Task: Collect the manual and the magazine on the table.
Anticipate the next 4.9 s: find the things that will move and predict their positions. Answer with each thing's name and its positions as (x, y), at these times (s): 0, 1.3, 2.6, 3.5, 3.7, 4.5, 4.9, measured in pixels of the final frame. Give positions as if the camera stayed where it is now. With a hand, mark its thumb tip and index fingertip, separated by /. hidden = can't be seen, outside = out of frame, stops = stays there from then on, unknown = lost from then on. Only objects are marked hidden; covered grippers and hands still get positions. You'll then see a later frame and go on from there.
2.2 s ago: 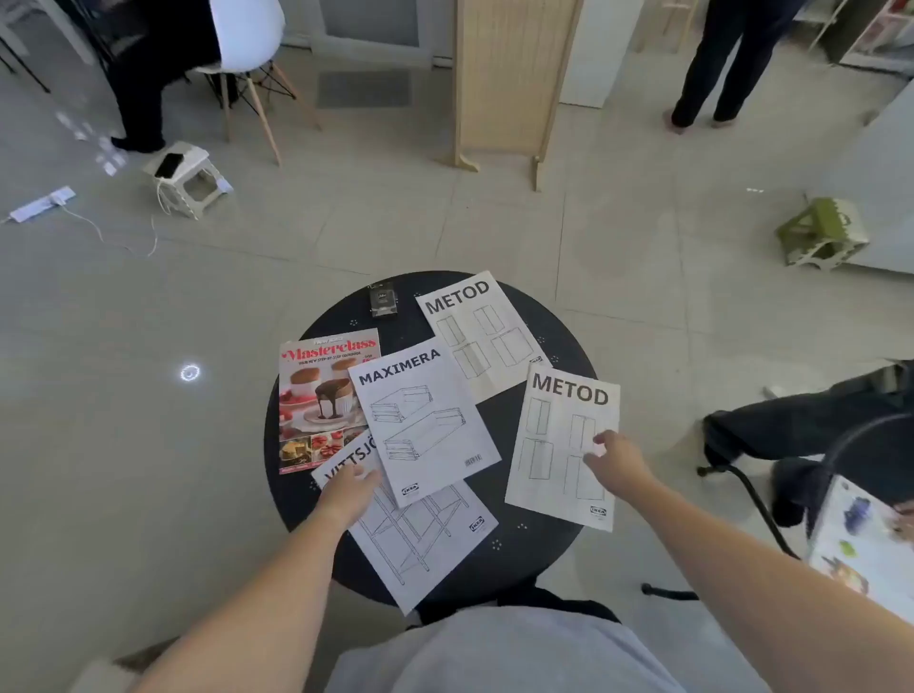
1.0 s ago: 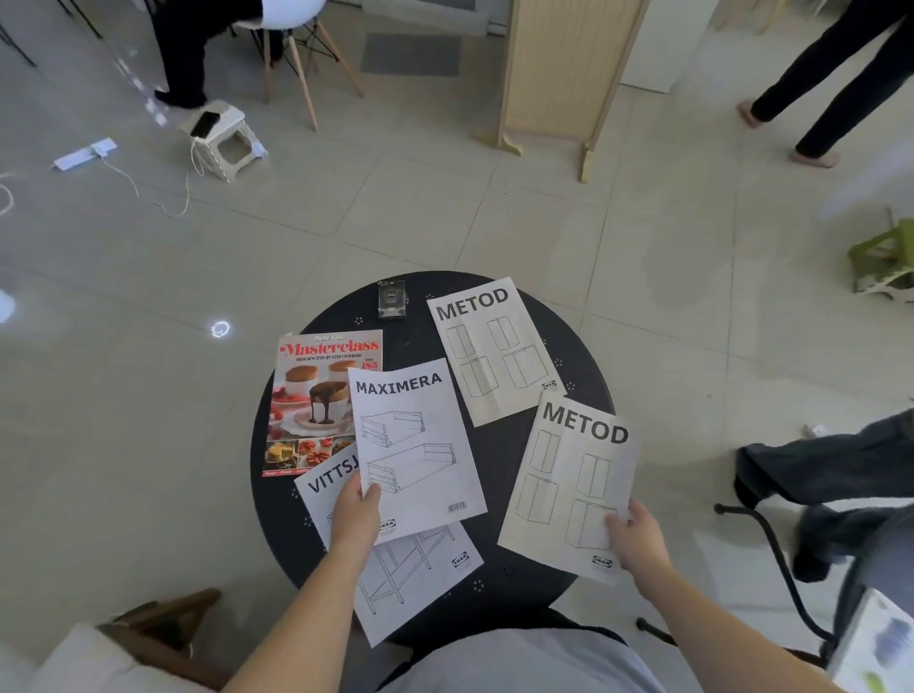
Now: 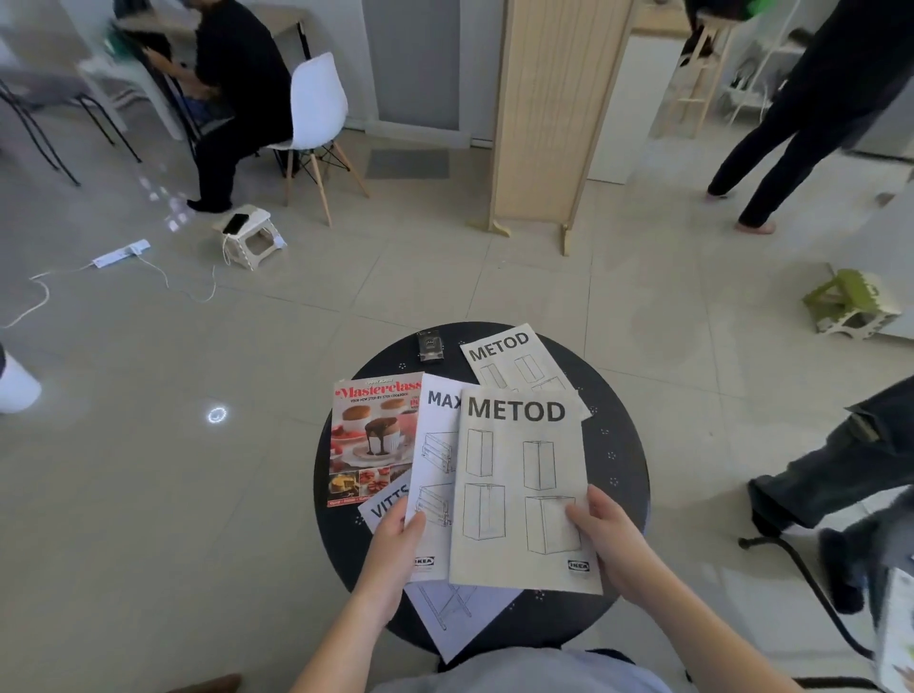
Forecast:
METOD manual: (523, 486) (527, 468) (488, 432) (473, 443) (472, 444) (450, 450) (440, 458)
METOD manual: (520, 372) (520, 372) (520, 372) (528, 371) (531, 370) (525, 413) (523, 446)
left hand: (420, 514)/(433, 492) (490, 483)/(484, 455) (479, 459)/(457, 441) (466, 463)/(442, 451) (463, 463)/(441, 450) (463, 471)/(439, 446) (479, 471)/(452, 449)
right hand: (569, 510)/(557, 495) (569, 476)/(567, 461) (569, 400)/(576, 390) (568, 393)/(566, 391) (578, 393)/(564, 387) (584, 443)/(570, 426) (575, 492)/(560, 462)

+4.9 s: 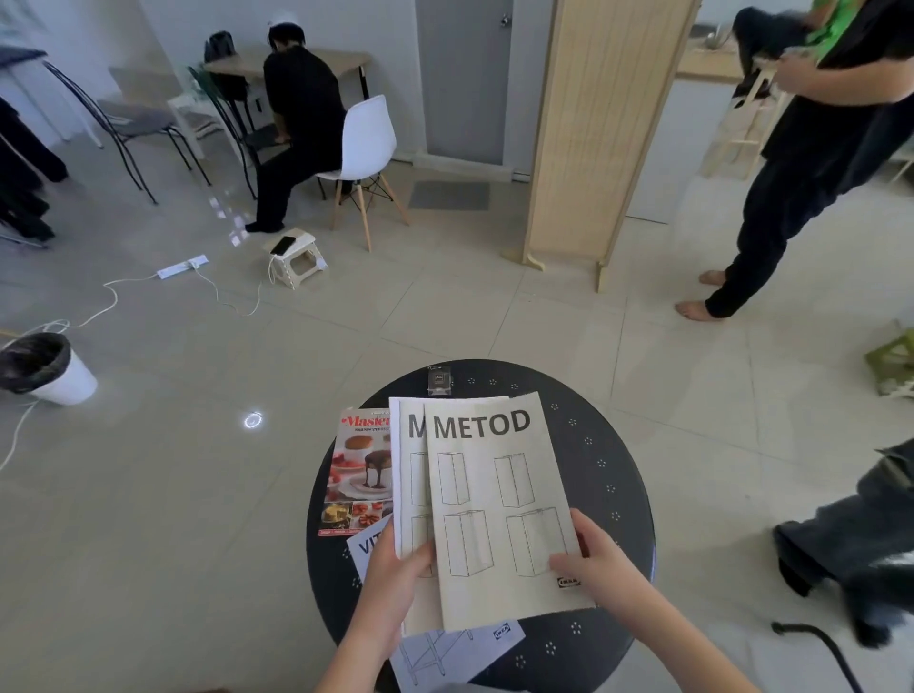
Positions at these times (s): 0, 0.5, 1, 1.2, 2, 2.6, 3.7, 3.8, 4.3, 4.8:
METOD manual: (503, 504) (507, 528) (500, 529) (498, 533) (506, 530) (516, 548) (513, 552) (515, 548) (526, 542) (526, 531)
white VITTSJÖ manual: (440, 636) (440, 636) (440, 636) (440, 636) (440, 636) (423, 595) (432, 543) (432, 536) (437, 533) (439, 530)
left hand: (451, 528)/(429, 499) (447, 534)/(444, 506) (449, 530)/(432, 497) (447, 530)/(434, 499) (407, 535)/(413, 536) (398, 620)/(358, 614) (400, 548)/(406, 521) (407, 539)/(409, 512) (444, 525)/(446, 497) (450, 501)/(465, 491)
right hand: (555, 560)/(543, 525) (548, 517)/(539, 498) (534, 509)/(534, 496) (533, 521)/(527, 501) (553, 522)/(547, 501) (573, 545)/(565, 524) (564, 542)/(559, 522) (565, 540)/(559, 518) (559, 527)/(562, 505) (562, 527)/(560, 505)

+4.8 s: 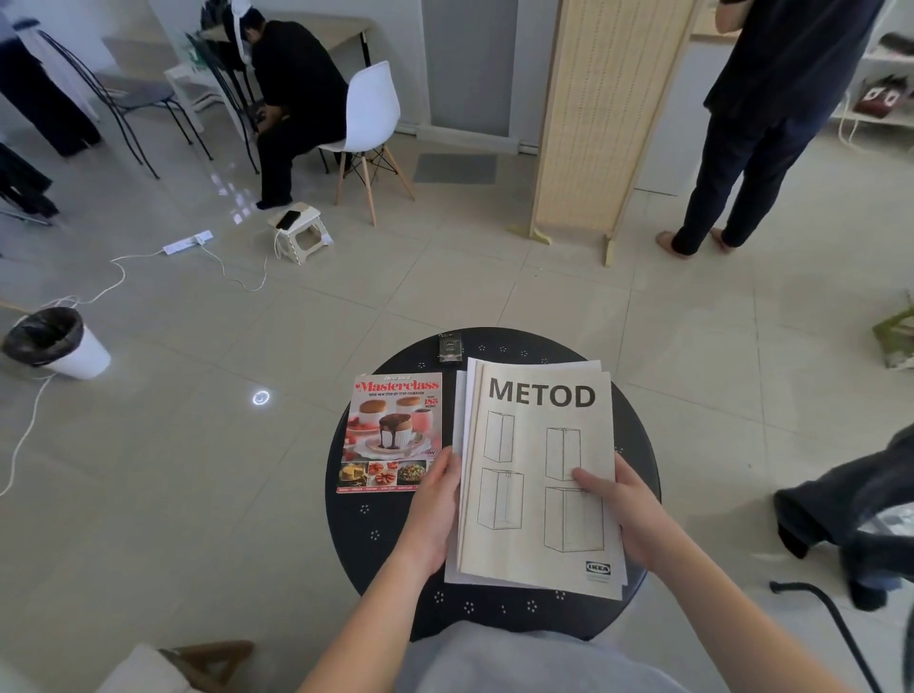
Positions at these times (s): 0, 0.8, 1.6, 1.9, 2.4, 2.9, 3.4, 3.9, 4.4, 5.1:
METOD manual: (543, 474) (509, 470) (507, 446) (506, 445) (509, 452) (511, 454) (505, 457) (521, 445) (536, 436) (518, 468)
Masterclass dessert magazine: (391, 432) (391, 432) (391, 432) (391, 432) (393, 428) (398, 432) (396, 443) (430, 440) (450, 454) hidden
left hand: (467, 450)/(482, 441) (461, 470)/(450, 433) (382, 453)/(380, 455) (373, 460)/(351, 462) (378, 450)/(333, 455) (383, 454)/(363, 446) (377, 453)/(374, 442) (421, 450)/(417, 433) (476, 450)/(480, 432) (471, 484)/(465, 464)
right hand: (575, 476)/(572, 456) (536, 476)/(534, 465) (532, 456)/(533, 447) (530, 455)/(531, 447) (533, 462)/(534, 454) (531, 464)/(535, 457) (529, 466)/(531, 458) (547, 453)/(549, 441) (569, 450)/(566, 432) (549, 474)/(545, 461)

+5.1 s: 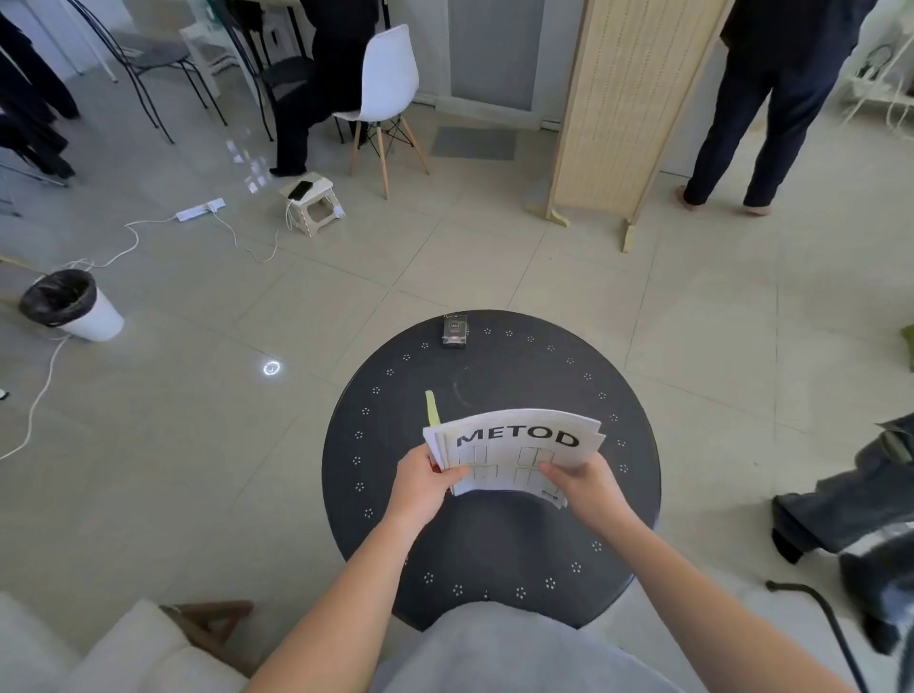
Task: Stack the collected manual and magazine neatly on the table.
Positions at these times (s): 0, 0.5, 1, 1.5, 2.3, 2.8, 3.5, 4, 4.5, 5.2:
METOD manual: (514, 457) (506, 478) (502, 482) (504, 489) (505, 499) (489, 480) (461, 479) (430, 443) stops
left hand: (465, 471)/(460, 450) (458, 493)/(455, 470) (458, 500)/(460, 469) (464, 500)/(460, 476) (458, 501)/(455, 481) (452, 499)/(450, 477) (421, 489)/(417, 472) (386, 454)/(384, 437) (381, 448)/(373, 433) (377, 449)/(395, 419)
right hand: (545, 465)/(542, 452) (538, 488)/(530, 474) (550, 504)/(532, 477) (540, 506)/(523, 480) (527, 514)/(528, 500) (519, 514)/(515, 502) (497, 504)/(486, 488) (460, 461)/(452, 448) (453, 459)/(450, 451) (463, 464)/(470, 450)

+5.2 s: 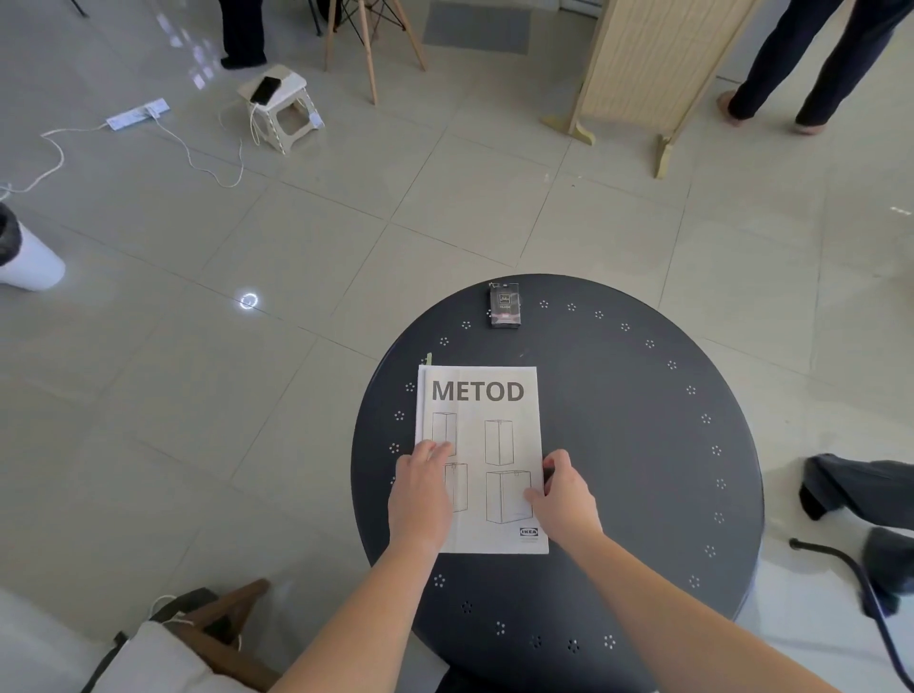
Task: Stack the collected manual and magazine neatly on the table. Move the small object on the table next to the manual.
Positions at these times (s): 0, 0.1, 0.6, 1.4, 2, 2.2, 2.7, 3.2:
small clear box: (504, 304) (504, 304) (504, 304) (504, 304) (500, 302) (501, 303) (541, 331) (581, 424)
left hand: (429, 478)/(448, 436) (433, 476)/(449, 437) (492, 443)/(485, 406) stops
right hand: (537, 491)/(544, 474) (536, 492)/(544, 476) (546, 434)/(558, 423) (494, 329)/(519, 288) (483, 321)/(508, 282) (486, 322)/(509, 285) (525, 352)/(549, 315) (564, 452)/(587, 404)

